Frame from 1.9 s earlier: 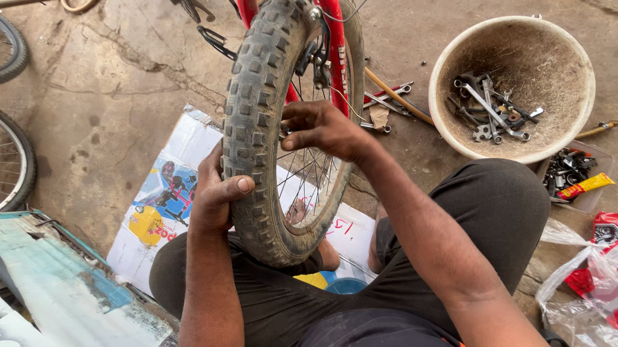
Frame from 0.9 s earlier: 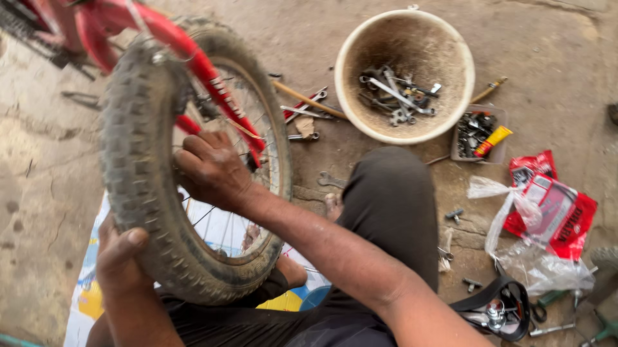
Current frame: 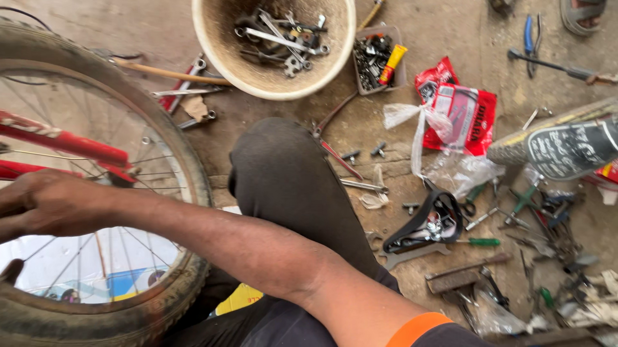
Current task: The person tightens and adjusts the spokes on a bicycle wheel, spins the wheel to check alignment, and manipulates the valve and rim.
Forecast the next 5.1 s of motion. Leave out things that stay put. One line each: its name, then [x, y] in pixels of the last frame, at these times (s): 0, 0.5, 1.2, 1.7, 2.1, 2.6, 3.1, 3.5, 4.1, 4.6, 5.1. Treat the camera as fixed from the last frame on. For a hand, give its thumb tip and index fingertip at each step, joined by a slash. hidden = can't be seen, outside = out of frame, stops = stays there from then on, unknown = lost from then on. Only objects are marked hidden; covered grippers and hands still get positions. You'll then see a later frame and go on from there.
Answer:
bicycle wheel with fat knobby tire: [72, 183] outside outside outside outside outside outside outside outside outside outside
small metal spoke wrench: hidden hidden outside [29, 222] hidden hidden hidden [70, 220] [90, 198] [51, 215] [47, 211]
left hand: [22, 297]/[29, 238] outside outside outside outside outside outside outside outside outside outside
right hand: outside outside [4, 227]/outside [36, 237]/[22, 228] [30, 234]/[32, 231] [45, 203]/[74, 217] [5, 237]/[12, 232] [53, 228]/[60, 218] [89, 195]/[73, 196] [44, 229]/[34, 219] [41, 230]/[26, 229]

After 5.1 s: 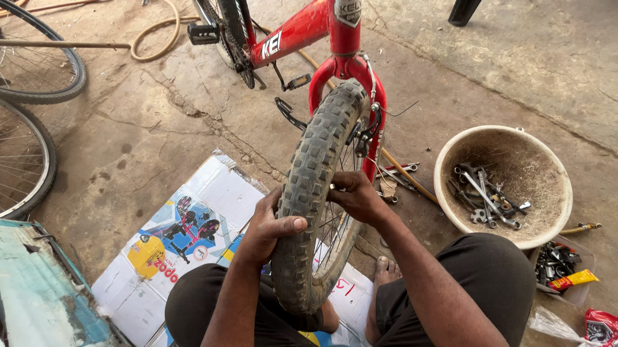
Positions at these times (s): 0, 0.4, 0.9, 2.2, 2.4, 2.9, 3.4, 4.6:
right hand: [321, 193]/[314, 186] [322, 194]/[318, 190] [322, 199]/[316, 190] [327, 196]/[317, 177] [322, 200]/[321, 182] [333, 184]/[324, 176] [325, 179]/[315, 179] [317, 194]/[319, 190]

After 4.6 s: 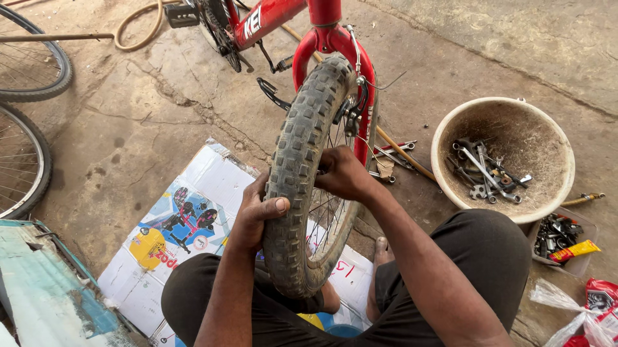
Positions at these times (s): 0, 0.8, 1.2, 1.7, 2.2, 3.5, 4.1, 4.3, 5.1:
small metal spoke wrench: hidden [328, 151] [319, 189] [308, 198] hidden hidden hidden hidden hidden
left hand: [281, 203]/[291, 171] [279, 201]/[304, 175] [285, 198]/[306, 179] [296, 204]/[285, 174] [291, 203]/[286, 173] [294, 203]/[288, 172] [292, 204]/[288, 174] [292, 207]/[289, 176] [292, 208]/[289, 179]
right hand: [308, 179]/[311, 174] [337, 160]/[337, 151] [313, 198]/[315, 190] [308, 200]/[302, 189] [310, 188]/[297, 183] [313, 196]/[308, 183] [308, 201]/[305, 189] [312, 196]/[303, 187] [304, 180]/[296, 189]

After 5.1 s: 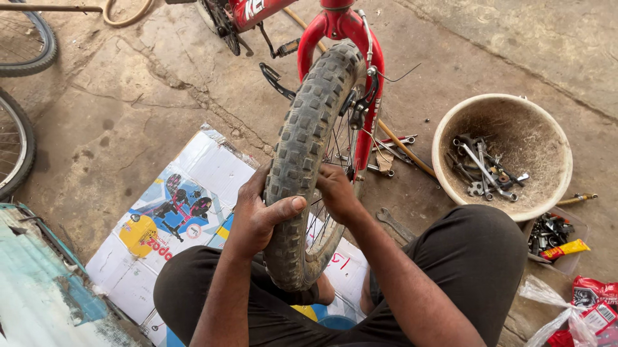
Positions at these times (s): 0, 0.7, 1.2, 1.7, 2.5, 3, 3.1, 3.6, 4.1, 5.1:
bicycle wheel with fat knobby tire: [315, 166] [314, 177] [319, 174] [325, 171] [314, 175] [318, 174] [317, 177] stops
red bicycle: [323, 13] [323, 13] outside outside outside outside outside outside outside outside
left hand: [300, 202]/[295, 171] [306, 209]/[289, 171] [333, 170]/[278, 125] [327, 197]/[273, 162] [246, 291]/[241, 274] [243, 284]/[233, 271] [243, 282]/[234, 270] [246, 267]/[241, 246] [244, 265]/[242, 244] [286, 295]/[250, 244]
right hand: [307, 172]/[299, 180] [425, 94]/[417, 95] [376, 135]/[364, 140] [374, 127]/[363, 134] stops

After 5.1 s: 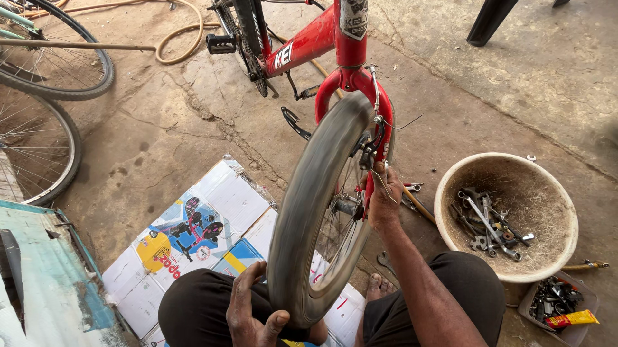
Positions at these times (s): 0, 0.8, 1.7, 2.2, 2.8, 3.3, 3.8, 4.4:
bicycle wheel with fat knobby tire: [327, 207] [327, 207] [330, 207] [335, 207] [330, 206] [330, 204] [329, 202] [326, 192]
red bicycle: [325, 37] [325, 35] [329, 34] [336, 32] [336, 36] [338, 33] [331, 59] [380, 122]
left hand: [283, 312]/[256, 262] [284, 313]/[261, 269] [283, 250]/[261, 226] [335, 172]/[298, 148] [306, 293]/[274, 261] [302, 276]/[273, 247] [295, 278]/[258, 239] [304, 253]/[294, 210]
right hand: [379, 166]/[369, 172] [377, 167]/[370, 173] [377, 164]/[369, 172] [377, 164]/[369, 172] [376, 163]/[367, 170] [377, 164]/[366, 173] [371, 167]/[364, 176] [358, 204]/[358, 212]

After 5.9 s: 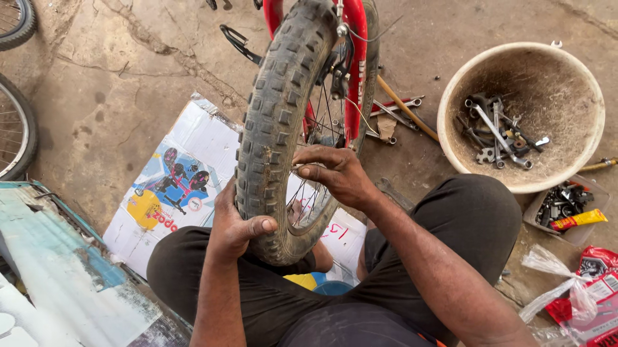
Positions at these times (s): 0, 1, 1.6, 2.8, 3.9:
small metal spoke wrench: [296, 168] [301, 179] [301, 174] [299, 176] [310, 130]
right hand: [302, 169]/[296, 160] [296, 189]/[283, 165] [300, 184]/[299, 170] [294, 184]/[298, 171] [312, 136]/[303, 125]

